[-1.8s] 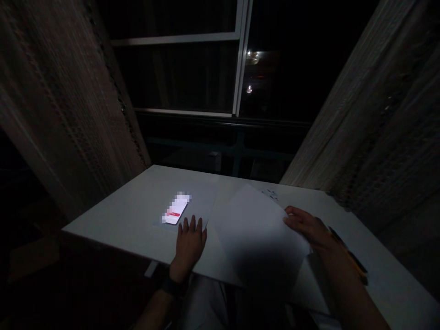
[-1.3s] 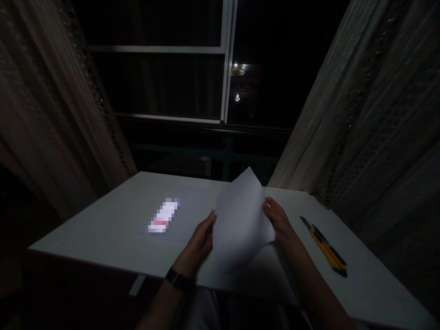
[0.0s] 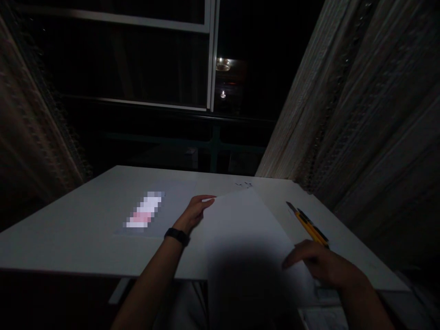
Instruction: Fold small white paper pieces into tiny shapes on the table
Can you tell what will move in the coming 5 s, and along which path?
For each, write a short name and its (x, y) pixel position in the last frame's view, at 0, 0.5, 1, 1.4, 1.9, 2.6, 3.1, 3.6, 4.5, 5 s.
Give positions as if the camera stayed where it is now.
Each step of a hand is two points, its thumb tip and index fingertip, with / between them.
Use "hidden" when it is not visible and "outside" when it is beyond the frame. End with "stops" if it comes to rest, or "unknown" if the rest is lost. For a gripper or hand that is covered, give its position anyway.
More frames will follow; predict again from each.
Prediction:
white paper sheet: (253, 252) (243, 244) (241, 244) (236, 230) (229, 248) (224, 218) (224, 230) (225, 237) (236, 242) (236, 252)
left hand: (215, 201)/(216, 198) (217, 217)/(224, 204) (226, 223)/(230, 220) (220, 217)/(223, 209) (225, 215)/(222, 218) (215, 195)/(212, 196) (211, 194)/(207, 191) (216, 199)/(213, 193) (222, 206)/(221, 202) (225, 210)/(224, 207)
right hand: (300, 275)/(287, 264) (285, 222)/(277, 219) (245, 212)/(245, 213) (246, 206)/(249, 209) (226, 211)/(231, 211) (230, 203)/(232, 194) (228, 211)/(228, 199) unknown

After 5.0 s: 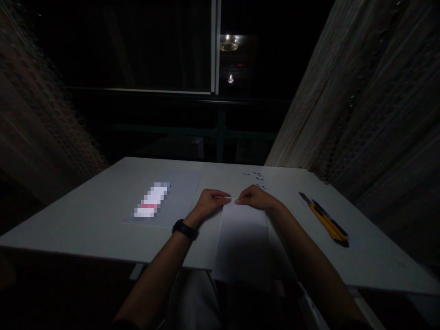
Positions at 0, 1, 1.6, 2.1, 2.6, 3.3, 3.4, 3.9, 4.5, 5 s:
white paper sheet: (243, 243) (247, 253) (249, 256) (245, 256) (242, 252) (229, 240) (229, 238) (227, 236) (230, 221) (238, 209)
left hand: (231, 201)/(230, 197) (230, 206)/(233, 200) (229, 209)/(231, 205) (229, 204)/(230, 202) (228, 199)/(229, 198) (232, 200)/(229, 192) (230, 198)/(228, 192) (229, 196)/(228, 194) (226, 208)/(237, 195) (235, 186)/(238, 179)
right hand: (236, 203)/(239, 206) (237, 209)/(238, 208) (235, 209)/(235, 208) (234, 207)/(235, 207) (234, 206)/(236, 205) (234, 201)/(235, 201) (234, 200)/(235, 200) (232, 194)/(232, 197) (241, 187)/(240, 190) (248, 177)/(247, 179)

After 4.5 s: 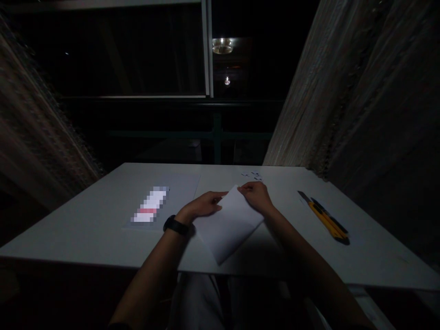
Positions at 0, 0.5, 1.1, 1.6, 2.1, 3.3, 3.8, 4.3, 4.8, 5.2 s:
white paper sheet: (229, 223) (237, 210) (238, 221) (220, 255) (213, 259) (247, 222) (249, 227) (250, 228) (250, 228) (246, 223)
smartphone with lit screen: (151, 204) (151, 204) (151, 204) (151, 205) (157, 205) (166, 206) stops
left hand: (224, 209)/(235, 196) (232, 187)/(235, 181) (230, 194)/(231, 189) (167, 204)/(150, 195) (167, 205)/(155, 197) (234, 184)/(229, 175) (230, 188)/(227, 182) (227, 191)/(228, 184) (227, 190)/(227, 186) (226, 185)/(226, 181)
right hand: (239, 189)/(239, 191) (245, 178)/(245, 180) (242, 189)/(243, 193) (193, 215)/(191, 216) (191, 219)/(183, 210) (250, 184)/(259, 174) (248, 192)/(253, 179) (246, 195)/(250, 178) stops

